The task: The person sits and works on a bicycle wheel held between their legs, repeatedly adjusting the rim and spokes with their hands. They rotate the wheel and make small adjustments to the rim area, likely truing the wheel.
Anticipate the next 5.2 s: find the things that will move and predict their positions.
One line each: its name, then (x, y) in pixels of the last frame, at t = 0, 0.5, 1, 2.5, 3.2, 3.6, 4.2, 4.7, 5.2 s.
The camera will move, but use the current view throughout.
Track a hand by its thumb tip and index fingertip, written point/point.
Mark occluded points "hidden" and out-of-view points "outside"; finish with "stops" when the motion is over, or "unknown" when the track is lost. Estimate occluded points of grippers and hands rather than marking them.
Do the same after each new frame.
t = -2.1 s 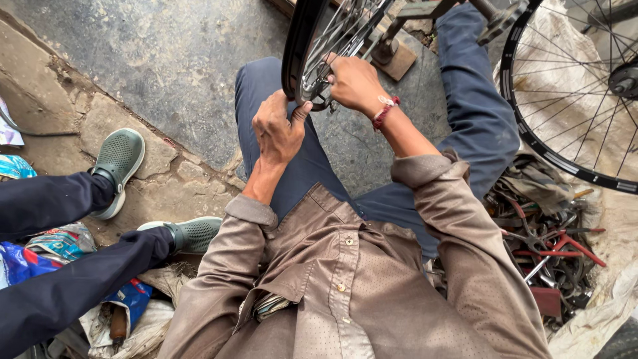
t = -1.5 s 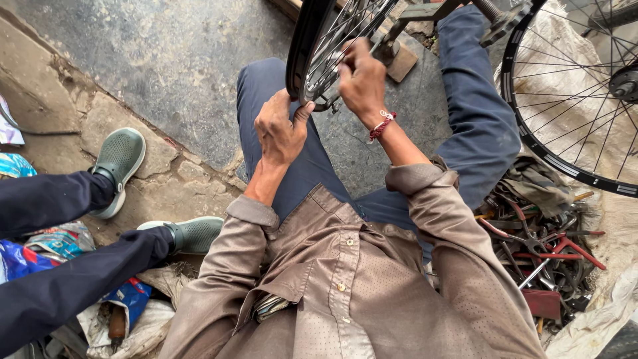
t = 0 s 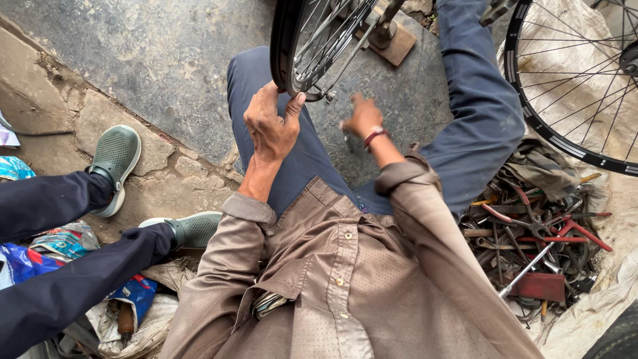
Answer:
small round metal spoke wrench: (347, 135) (354, 118) (361, 101) (325, 58) (321, 55) stops
right hand: (338, 123)/(352, 93) (333, 145)/(336, 144) (363, 106)/(353, 97) (323, 66)/(319, 46) (323, 62)/(312, 38) (322, 63)/(320, 50) (326, 66)/(312, 57) (316, 58)/(310, 54) (308, 62)/(315, 54)

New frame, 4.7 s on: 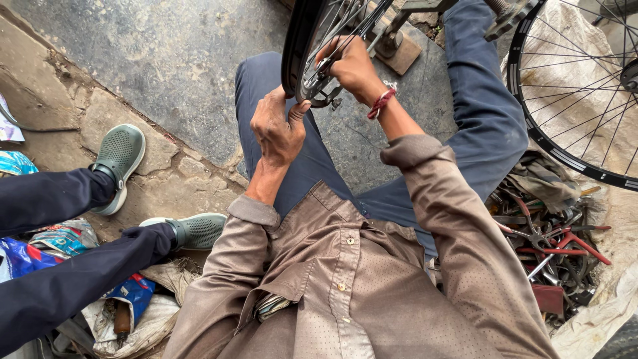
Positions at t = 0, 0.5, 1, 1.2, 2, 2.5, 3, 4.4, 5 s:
black spoked bicycle wheel: (325, 40) (327, 36) outside outside outside outside (341, 18) (325, 44) (327, 47)
small round metal spoke wrench: (326, 65) (323, 63) (318, 67) (316, 64) (310, 62) (325, 72) (341, 64) (349, 85) (328, 66)
left hand: (308, 97)/(295, 85) (309, 97)/(293, 84) (298, 98)/(284, 91) (293, 97)/(280, 92) (286, 92)/(268, 89) (305, 99)/(287, 87) (310, 96)/(296, 83) stops
right hand: (323, 65)/(317, 61) (315, 68)/(322, 61) (299, 67)/(333, 78) (295, 64)/(332, 76) (290, 68)/(320, 73) (321, 71)/(337, 35) (345, 63)/(351, 31) (354, 85)/(350, 68) (329, 63)/(330, 65)

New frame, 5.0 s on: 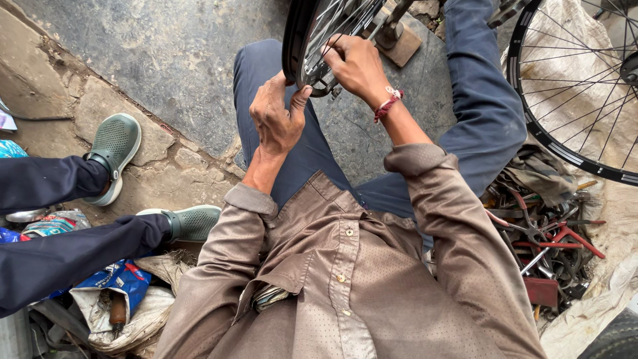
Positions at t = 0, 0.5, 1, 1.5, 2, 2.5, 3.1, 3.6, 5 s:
small round metal spoke wrench: (328, 56) (328, 56) (330, 56) (333, 57) (335, 56) (343, 50) (336, 51) (332, 53) (330, 54)
right hand: (329, 53)/(330, 55) (332, 56)/(312, 41) (337, 57)/(329, 55) (335, 51)/(326, 48) (338, 52)/(329, 47) (355, 50)/(335, 44) (328, 46)/(329, 40) (335, 56)/(325, 37) (322, 55)/(326, 44)

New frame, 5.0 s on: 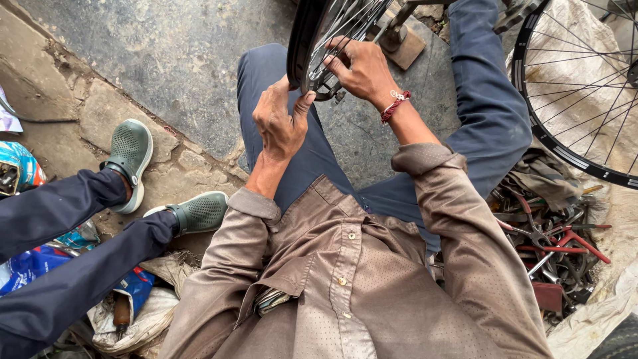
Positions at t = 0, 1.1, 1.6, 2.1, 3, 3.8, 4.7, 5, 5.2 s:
black spoked bicycle wheel: (331, 35) (354, 8) (343, 18) (339, 22) (341, 18) (334, 28) stops
small round metal spoke wrench: (334, 58) (340, 58) (332, 61) (331, 57) (340, 65) (334, 55) (336, 55) (336, 53) (347, 58)
right hand: (327, 59)/(330, 48) (345, 60)/(335, 42) (325, 63)/(331, 49) (332, 59)/(322, 32) (336, 67)/(326, 52) (330, 61)/(326, 43) (330, 60)/(331, 35) (334, 55)/(330, 31) (354, 58)/(347, 36)

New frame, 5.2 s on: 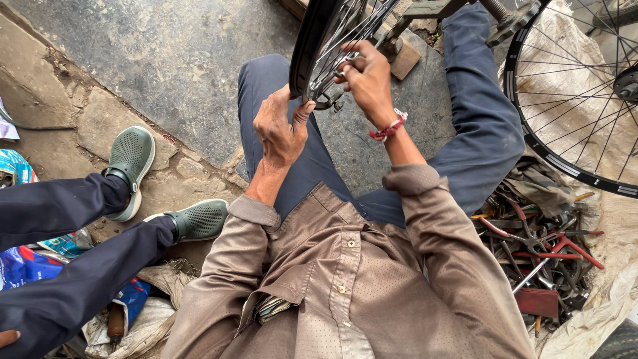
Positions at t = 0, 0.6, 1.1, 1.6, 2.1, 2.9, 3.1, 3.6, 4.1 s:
black spoked bicycle wheel: (335, 40) (338, 40) (334, 40) (336, 41) (339, 35) outside outside outside outside
right hand: (351, 68)/(345, 46) (332, 72)/(336, 60) (332, 76)/(333, 48) (337, 76)/(340, 75) (344, 71)/(330, 69) (354, 62)/(353, 51) (351, 72)/(350, 61) (334, 75)/(334, 65) (328, 72)/(326, 64)

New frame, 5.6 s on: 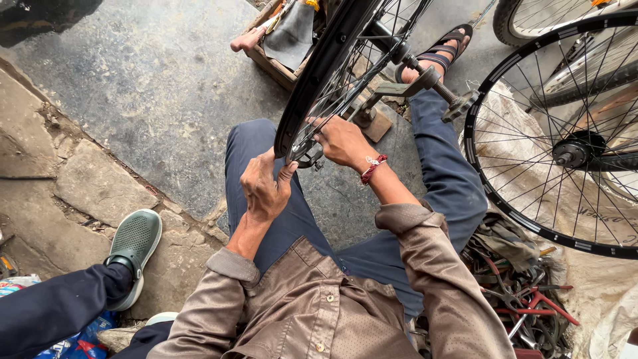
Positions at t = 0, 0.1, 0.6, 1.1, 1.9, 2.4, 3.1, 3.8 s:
black spoked bicycle wheel: (351, 62) (351, 61) (348, 64) (345, 69) (353, 53) (368, 31) (356, 55) (348, 67)
small round metal spoke wrench: (318, 134) (318, 133) (332, 130) (411, 100) (395, 91) (395, 93) stops
left hand: (296, 162)/(281, 146) (295, 162)/(281, 146) (300, 162)/(282, 143) (301, 147)/(282, 120) (310, 144)/(275, 100) (324, 128)/(289, 83) (323, 122)/(295, 81) (313, 120)/(297, 93)
right hand: (316, 136)/(308, 119) (315, 135)/(305, 118) (334, 124)/(328, 126) (412, 72)/(438, 53) (400, 72)/(428, 41) (399, 76)/(425, 46) (410, 83)/(419, 48) (401, 70)/(422, 46)

